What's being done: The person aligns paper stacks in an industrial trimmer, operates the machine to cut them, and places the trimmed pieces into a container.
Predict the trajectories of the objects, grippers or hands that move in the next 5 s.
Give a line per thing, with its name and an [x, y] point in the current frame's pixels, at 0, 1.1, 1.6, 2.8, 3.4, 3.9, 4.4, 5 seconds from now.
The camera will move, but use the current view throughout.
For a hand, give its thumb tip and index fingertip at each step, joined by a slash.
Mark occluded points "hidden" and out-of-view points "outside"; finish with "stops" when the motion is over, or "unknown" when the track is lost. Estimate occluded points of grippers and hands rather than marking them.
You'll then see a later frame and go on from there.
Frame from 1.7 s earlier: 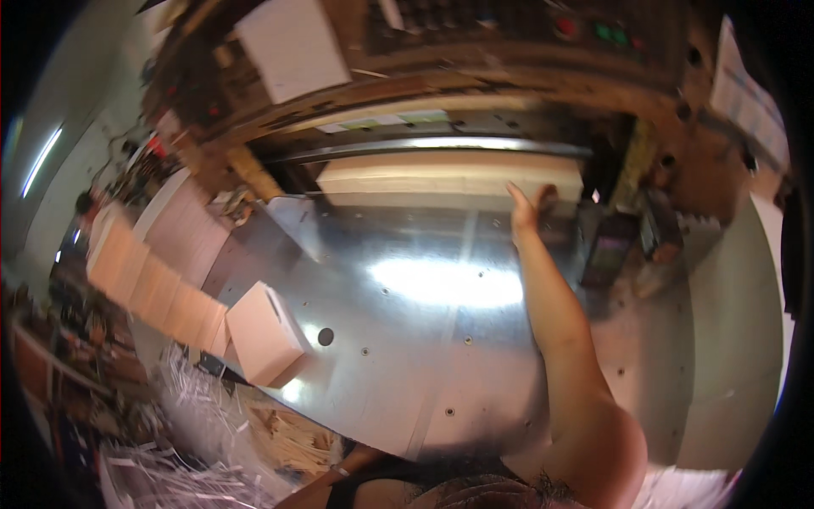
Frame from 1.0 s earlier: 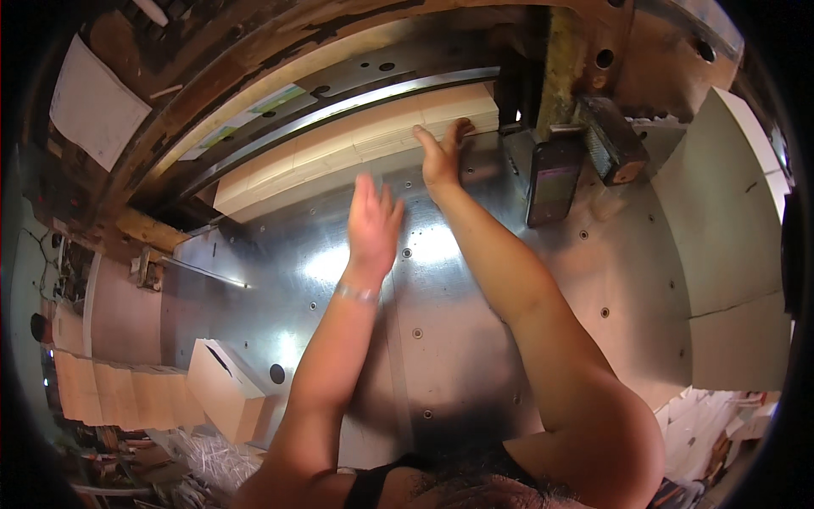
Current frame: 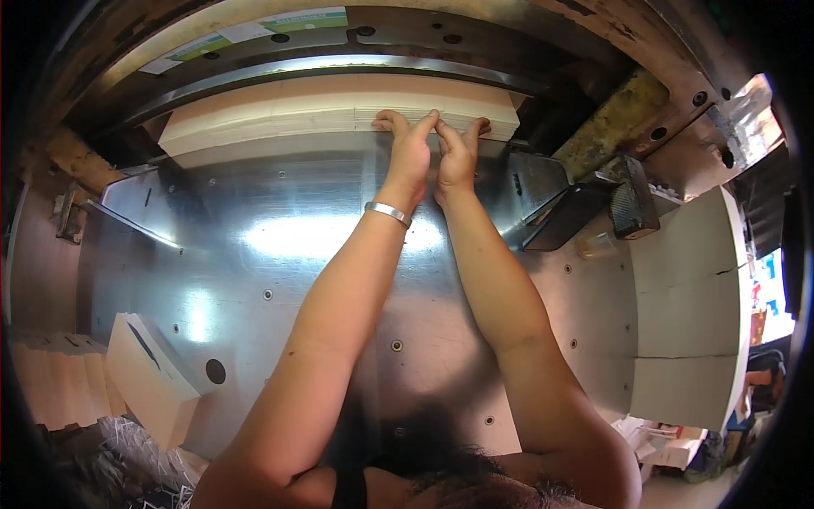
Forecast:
cream paper stack: [184, 131] [184, 131] [184, 131] [184, 131] [171, 147] [146, 175] stops
cream paper stack: [480, 111] [480, 124] [488, 128] [473, 126] [471, 129] [466, 128] [471, 135] [471, 135]
cream paper stack: [393, 103] [394, 116] [408, 119] [371, 123] stops
left hand: [425, 113]/[390, 110] [424, 116]/[392, 108] [419, 106]/[369, 116] [232, 80]/[239, 130] [171, 102]/[184, 148] [215, 118]/[233, 132] [286, 455]/[253, 436] [231, 412]/[214, 414]
right hand: [443, 120]/[477, 116] [445, 121]/[479, 117] [442, 123]/[478, 118] [445, 121]/[485, 119] [453, 121]/[490, 115] [460, 115]/[477, 103] [429, 143]/[465, 118] [450, 404]/[445, 381]

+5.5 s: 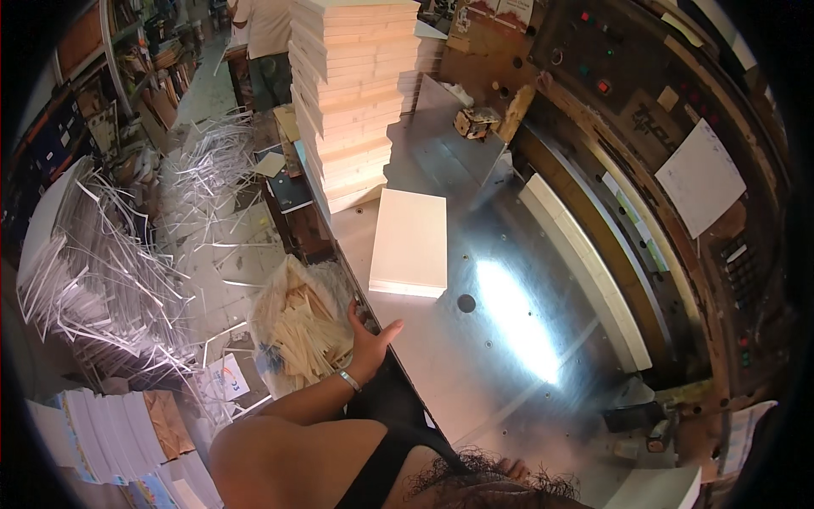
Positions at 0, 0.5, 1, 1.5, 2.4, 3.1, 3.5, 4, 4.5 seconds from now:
bunch of cream paper strips: hidden hidden hidden [548, 280] [548, 280] [548, 280] [530, 245] [513, 232] [475, 242]
left hand: [395, 324]/[352, 302] [387, 320]/[349, 298] [387, 321]/[349, 301] [385, 320]/[349, 301] [381, 314]/[352, 295] [395, 337]/[358, 312] [392, 351]/[358, 327] [385, 356]/[365, 337] [382, 346]/[354, 322]
right hand: [508, 459]/[510, 455] [486, 475]/[504, 461] [485, 478]/[502, 464] [489, 478]/[502, 464] [466, 484]/[507, 458] [468, 219]/[469, 199] [460, 195]/[471, 190] [506, 197]/[526, 196] [468, 225]/[490, 205]

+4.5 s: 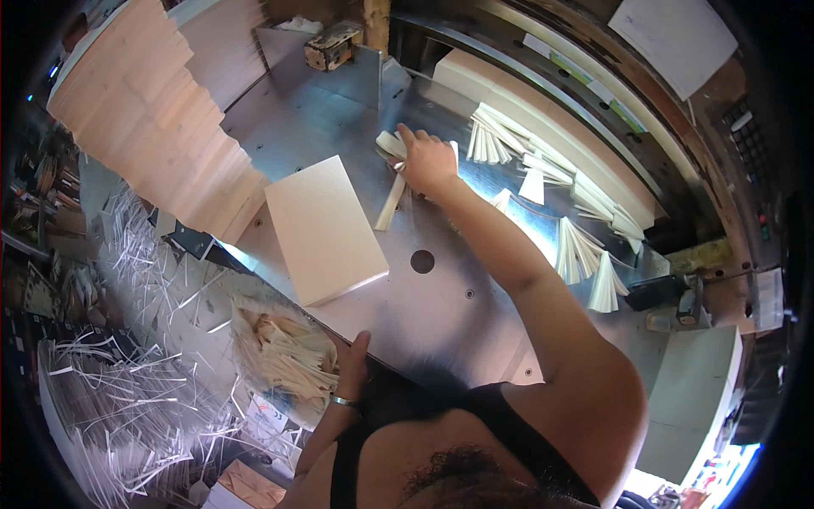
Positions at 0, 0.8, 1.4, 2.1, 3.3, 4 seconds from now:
bunch of cream paper strips: [407, 172] [426, 177] [452, 209] [501, 221] [516, 277] [520, 278]
left hand: [367, 335]/[330, 319] [356, 335]/[334, 318] [351, 318]/[316, 301] [334, 317]/[342, 314] [336, 311]/[336, 293] [323, 317]/[332, 305]
right hand: [389, 164]/[403, 128] [400, 165]/[436, 128] [444, 219]/[454, 183] [514, 169]/[535, 148] [496, 272]/[524, 228] [558, 203]/[574, 184]

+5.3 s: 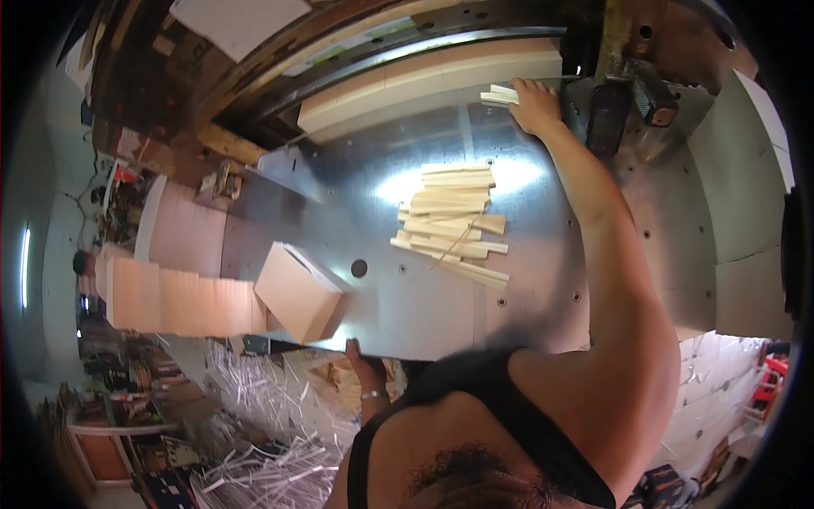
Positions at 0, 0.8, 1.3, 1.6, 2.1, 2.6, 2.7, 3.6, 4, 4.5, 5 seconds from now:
bunch of cream paper strips: [452, 220] [439, 289] [387, 360] [361, 399] [357, 394] stops
white plastic bag: [341, 382] [341, 382] [341, 382] [341, 382] [341, 382] [341, 382] [365, 390] [359, 398] [366, 390] [358, 399] [357, 403]
left hand: [346, 341]/[356, 331] [450, 357]/[405, 332] [391, 364]/[395, 344] [361, 399]/[363, 377] [377, 379]/[371, 399] [374, 413]/[369, 419] [379, 414]/[379, 416] [369, 422]/[366, 420] [369, 412]/[369, 413] [342, 419]/[346, 420] [358, 429]/[362, 431]
right hand: [512, 105]/[514, 86] [447, 285]/[437, 220] [415, 369]/[375, 336] [387, 408]/[344, 384] [380, 357]/[348, 315] [431, 300]/[414, 275] [429, 309]/[408, 286] [426, 312]/[408, 289] unknown

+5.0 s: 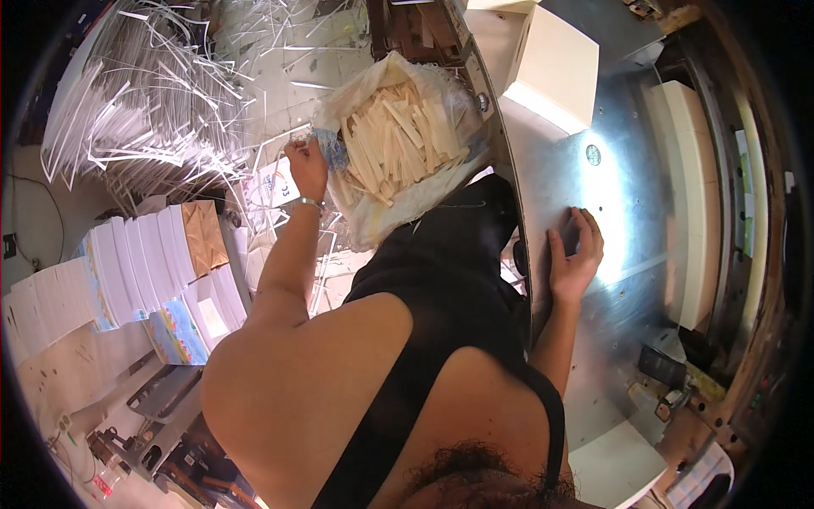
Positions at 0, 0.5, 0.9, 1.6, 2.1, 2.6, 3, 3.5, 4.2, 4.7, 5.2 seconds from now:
white plastic bag: [398, 146] [400, 146] [403, 148] [407, 142] [405, 147] [407, 141] [421, 137] [398, 141] [393, 144] [381, 145] [397, 144]
left hand: [317, 140]/[311, 144] [350, 187]/[336, 190] [346, 189]/[335, 193] [383, 142]/[364, 137] [436, 88]/[423, 103] [424, 72]/[425, 80] [422, 47]/[420, 42] [335, 157]/[312, 158] [317, 172]/[306, 168] [259, 156]/[256, 156] [253, 129]/[261, 120]
right hand: [555, 233]/[577, 212] [554, 234]/[578, 212] [554, 234]/[578, 213] [527, 231]/[549, 205] [409, 175]/[427, 144] [420, 155]/[429, 141] [399, 175]/[410, 125] [410, 179]/[424, 150] [399, 215]/[399, 198] [410, 207]/[412, 193] [443, 228]/[453, 224]

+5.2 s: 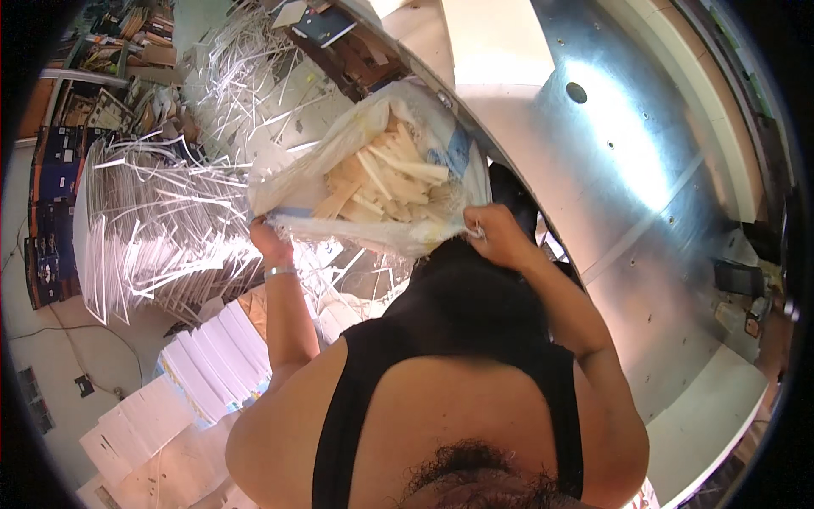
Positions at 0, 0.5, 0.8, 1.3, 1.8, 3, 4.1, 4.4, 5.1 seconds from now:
cream paper stack: outside outside outside outside outside outside [636, 27] [646, 37] [644, 42]
cream paper stack: [743, 199] [743, 199] [743, 199] [743, 199] [744, 197] [750, 195] [737, 167] [735, 171] [714, 163]
cream paper stack: [720, 141] [720, 141] [720, 141] [720, 141] [720, 141] [720, 141] [720, 141] [720, 141] [715, 105]
white plastic bag: [384, 176] [384, 169] [403, 170] stops
left hand: [260, 217]/[264, 206] [249, 169]/[251, 162] [259, 95]/[243, 87] [605, 47]/[611, 27] [616, 5]/outside [613, 8]/outside [616, 61]/outside [621, 67]/outside [620, 79]/outside
right hand: [464, 232]/[471, 224] [457, 241]/[460, 216] [554, 232]/[553, 188] [725, 187]/[735, 206] [737, 193]/[742, 229] [734, 176]/[749, 223] [735, 177]/[737, 197] [737, 179]/[735, 194] [717, 187]/[719, 200]

